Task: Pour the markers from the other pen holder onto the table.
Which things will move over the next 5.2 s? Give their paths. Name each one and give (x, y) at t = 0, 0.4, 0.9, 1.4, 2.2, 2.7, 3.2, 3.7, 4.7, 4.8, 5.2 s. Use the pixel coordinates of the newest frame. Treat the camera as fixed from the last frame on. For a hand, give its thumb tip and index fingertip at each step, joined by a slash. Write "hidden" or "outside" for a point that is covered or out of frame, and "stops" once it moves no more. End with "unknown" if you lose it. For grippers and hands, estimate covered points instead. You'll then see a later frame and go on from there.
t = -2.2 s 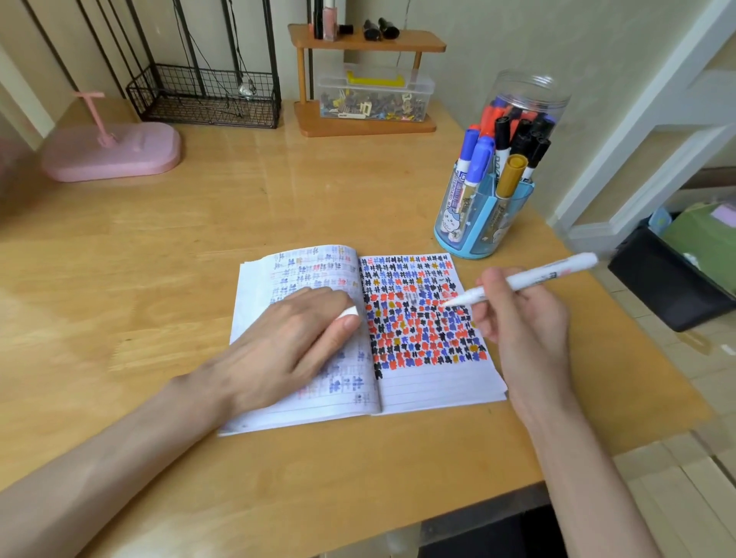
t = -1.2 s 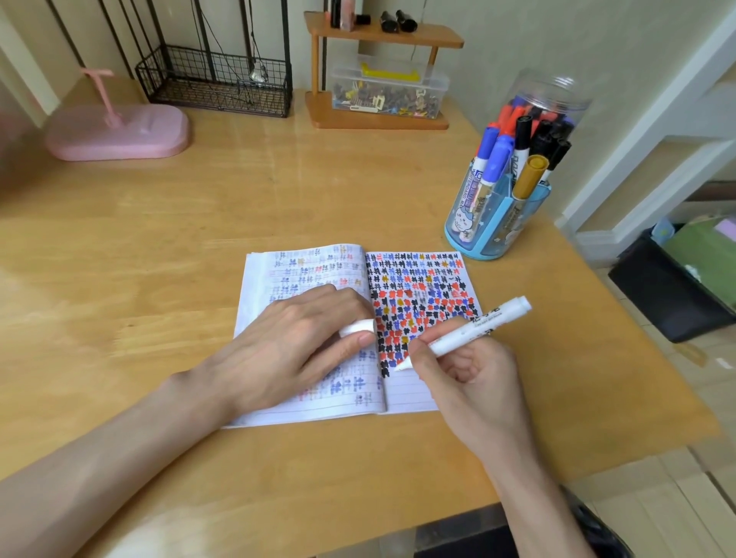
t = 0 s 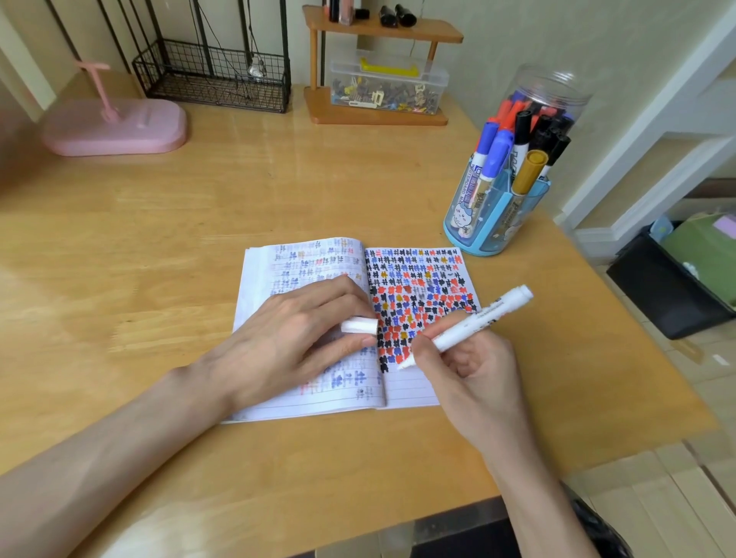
thick white marker: (468, 327) (471, 334) (454, 329) (413, 282) (411, 294) (414, 289) (542, 301) outside hidden hidden hidden
left hand: (370, 334)/(370, 322) (370, 329)/(370, 322) (371, 330)/(374, 322) (358, 306)/(365, 301) (347, 302)/(344, 309) (355, 302)/(354, 303) (449, 354)/(444, 324) (645, 408)/(648, 400) (417, 254)/(427, 248) (415, 244)/(426, 232) (425, 225)/(436, 209)
right hand: (410, 339)/(421, 344) (421, 336)/(425, 327) (422, 330)/(423, 322) (408, 281)/(389, 278) (396, 293)/(382, 290) (403, 291)/(394, 279) (573, 278)/(547, 291) outside (483, 261)/(500, 242) (480, 247)/(500, 225) (522, 220)/(541, 201)

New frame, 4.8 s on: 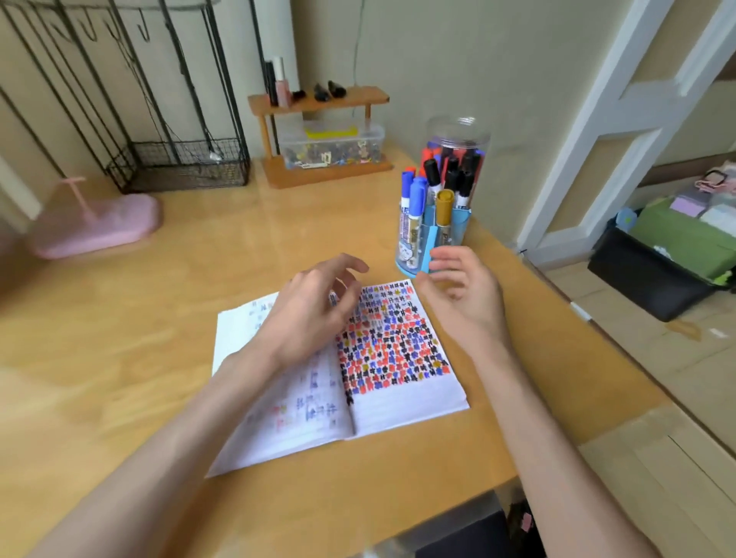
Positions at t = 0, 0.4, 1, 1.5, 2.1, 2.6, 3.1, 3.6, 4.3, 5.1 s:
clear plastic jar: (455, 156) (455, 156) (455, 156) (457, 150) (406, 134) (312, 178) (285, 211) (288, 220) (293, 234) (302, 221)
bunch of red, blue and black markers: (455, 158) (455, 158) (455, 158) (458, 146) (403, 139) (311, 185) (287, 216) (295, 227) (300, 234) (294, 231)
left hand: (359, 283)/(368, 271) (367, 265)/(376, 249) (408, 133)/(421, 114) (431, 143)/(435, 114) (378, 168)/(365, 135) (333, 202)/(282, 111) (301, 226)/(240, 146) (280, 231)/(225, 187) (267, 231)/(242, 196) (281, 261)/(255, 215)
right hand: (418, 275)/(431, 254) (451, 246)/(462, 227) (463, 181)/(474, 157) (437, 144)/(486, 100) (382, 120)/(425, 45) (282, 175)/(315, 51) (333, 183)/(351, 161) (318, 219)/(336, 205) (301, 221)/(334, 176) (300, 205)/(339, 155)

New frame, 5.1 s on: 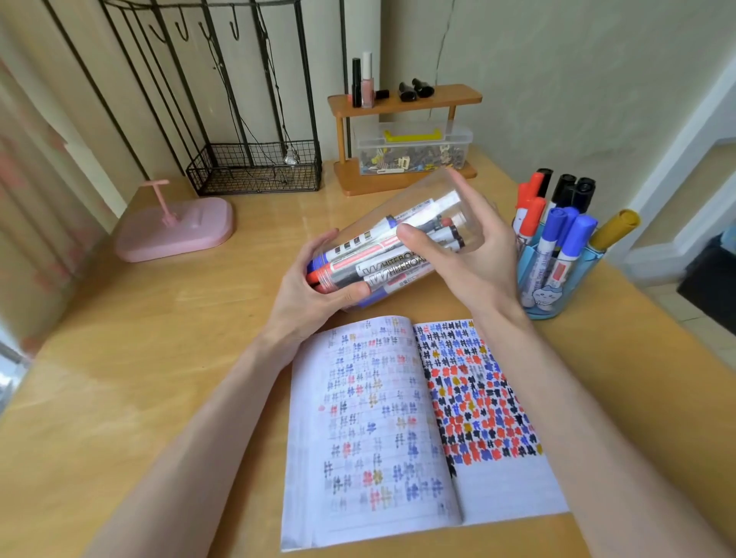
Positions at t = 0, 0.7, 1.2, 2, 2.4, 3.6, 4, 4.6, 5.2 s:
clear plastic jar: (394, 242) (388, 236) (393, 233) (411, 232) (415, 230) (395, 238) (426, 223) (454, 210) (466, 209)
bunch of red, blue and black markers: (385, 253) (367, 258) (374, 259) (392, 252) (383, 257) (341, 285) (349, 287) (336, 292) (307, 300)
left hand: (375, 292)/(340, 232) (352, 302)/(327, 237) (315, 243)/(339, 244) (375, 317)/(349, 249) (363, 312)/(349, 252) (293, 337)/(297, 283) (352, 327)/(337, 250) (377, 299)/(369, 255) (412, 330)/(397, 251)
right hand: (403, 228)/(450, 168) (382, 219)/(425, 159) (406, 207)/(449, 156) (426, 199)/(464, 165) (430, 194)/(471, 160) (411, 203)/(446, 185) (418, 194)/(462, 154) (440, 181)/(492, 138) (445, 177)/(493, 128)

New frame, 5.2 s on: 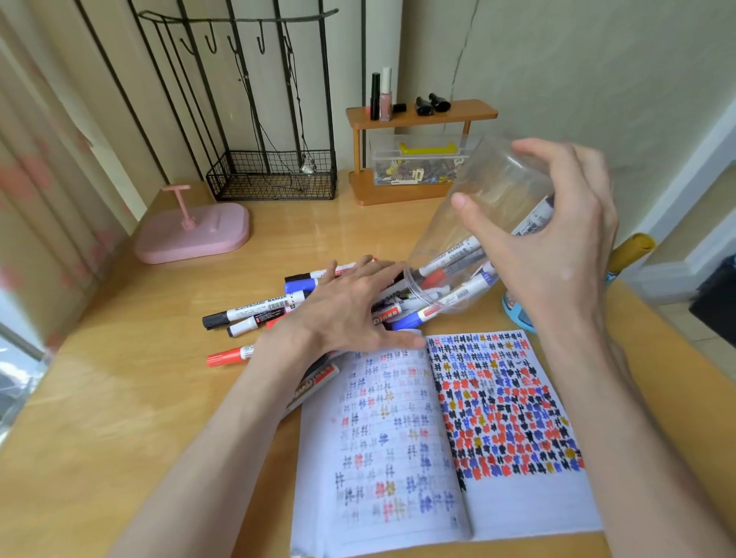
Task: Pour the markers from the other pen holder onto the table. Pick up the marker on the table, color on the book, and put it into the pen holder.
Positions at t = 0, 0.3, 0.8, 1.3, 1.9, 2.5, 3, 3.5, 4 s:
clear plastic jar: (483, 225) (498, 212) (540, 198) (521, 227) (515, 231) (479, 272) (493, 297) (621, 319) (667, 335)
bunch of red, blue and black markers: (322, 308) (306, 315) (311, 318) (305, 320) (328, 329) (311, 334) stops
thin white marker with pink band: hidden hidden (515, 230) (493, 253) (470, 278) stops
small white marker with black cap: hidden hidden hidden (482, 283) (501, 295) stops
left hand: (425, 342)/(411, 262) (453, 334)/(441, 261) (460, 298)/(455, 270) (444, 330)/(451, 260) (384, 306)/(431, 280) (387, 235)/(396, 247) (476, 262)/(468, 242) (583, 353)/(530, 244) (460, 329)/(467, 305)
right hand: (464, 194)/(512, 148) (482, 179)/(539, 130) (541, 156)/(606, 108) (528, 179)/(584, 138) (532, 204)/(589, 167) (493, 354)/(579, 235) (487, 381)/(549, 281) (572, 396)/(670, 310) (611, 386)/(711, 315)

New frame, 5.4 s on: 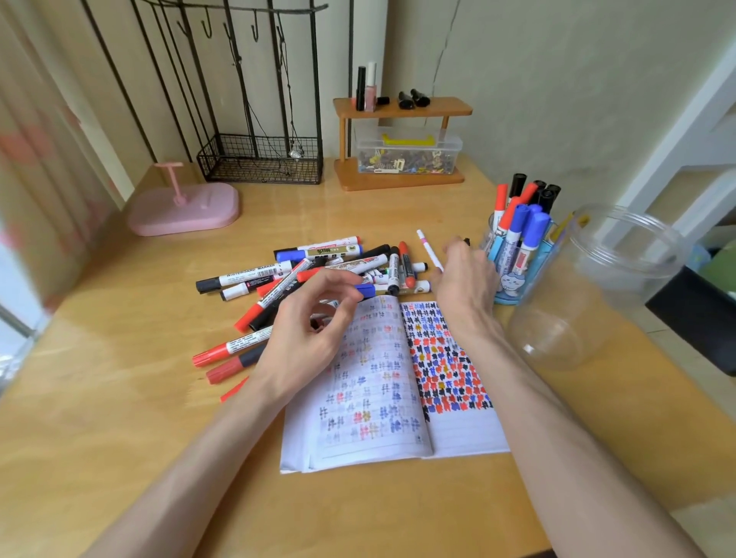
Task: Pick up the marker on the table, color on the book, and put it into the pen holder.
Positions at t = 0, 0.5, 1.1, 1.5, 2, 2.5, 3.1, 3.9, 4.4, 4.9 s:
thin white marker with pink band: (431, 252) (408, 302) (516, 329) (533, 368) (489, 384) (485, 384) (479, 387) (510, 379) (478, 389) (491, 391)
left hand: (353, 295)/(362, 286) (349, 288)/(351, 245) (410, 353)/(390, 373) (425, 374)/(420, 370) (418, 406)/(418, 395) (422, 406)/(420, 396) (419, 406)/(417, 395) (417, 401)/(418, 382) (423, 396)/(426, 385) (436, 392)/(444, 383)
right hand: (444, 264)/(453, 252) (437, 310)/(444, 286) (499, 320)/(475, 338) (509, 361)/(491, 380) (454, 384)/(452, 395) (452, 392)/(448, 399) (445, 394)/(449, 410) (476, 384)/(469, 380) (459, 391)/(452, 383) (462, 392)/(456, 382)

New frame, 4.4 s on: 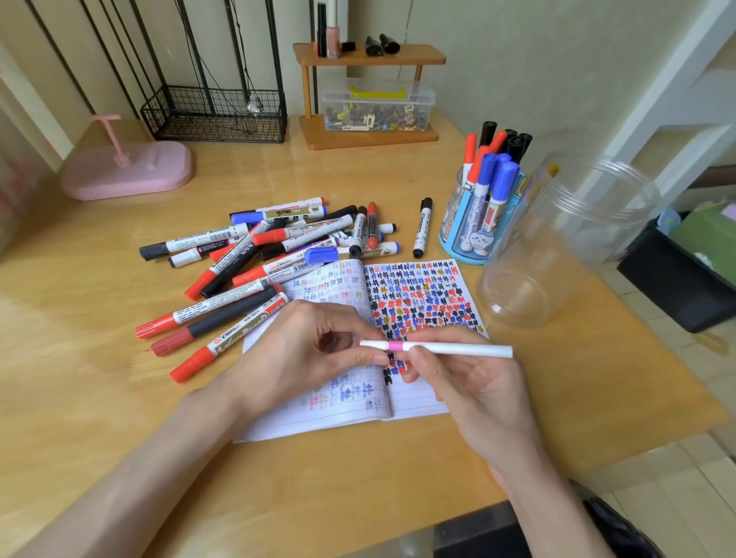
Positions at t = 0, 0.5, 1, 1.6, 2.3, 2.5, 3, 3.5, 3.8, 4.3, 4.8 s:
thin white marker with pink band: (439, 349) (453, 350) (470, 337) outside outside hidden hidden hidden hidden hidden hidden
small white marker with black cap: (422, 228) (422, 228) (422, 228) (422, 228) (422, 228) (422, 228) (422, 228) (424, 221) (418, 222) (396, 276) (409, 290)
left hand: (383, 358)/(386, 346) (396, 353)/(406, 344) (421, 349)/(422, 349) (602, 406)/(598, 376) (560, 331)/(570, 326) (462, 285)/(472, 282) (303, 281)/(321, 278) (305, 293)/(326, 289) (319, 301)/(339, 296) (342, 303)/(339, 260) (351, 320)/(351, 327)
right hand: (420, 351)/(413, 343) (423, 352)/(418, 342) (439, 341)/(433, 336) outside (671, 391)/(670, 385) (525, 341)/(526, 332) (390, 269)/(393, 241) (410, 242)/(416, 233) (433, 228)/(434, 214) (437, 258)/(443, 243) (372, 289)/(371, 312)

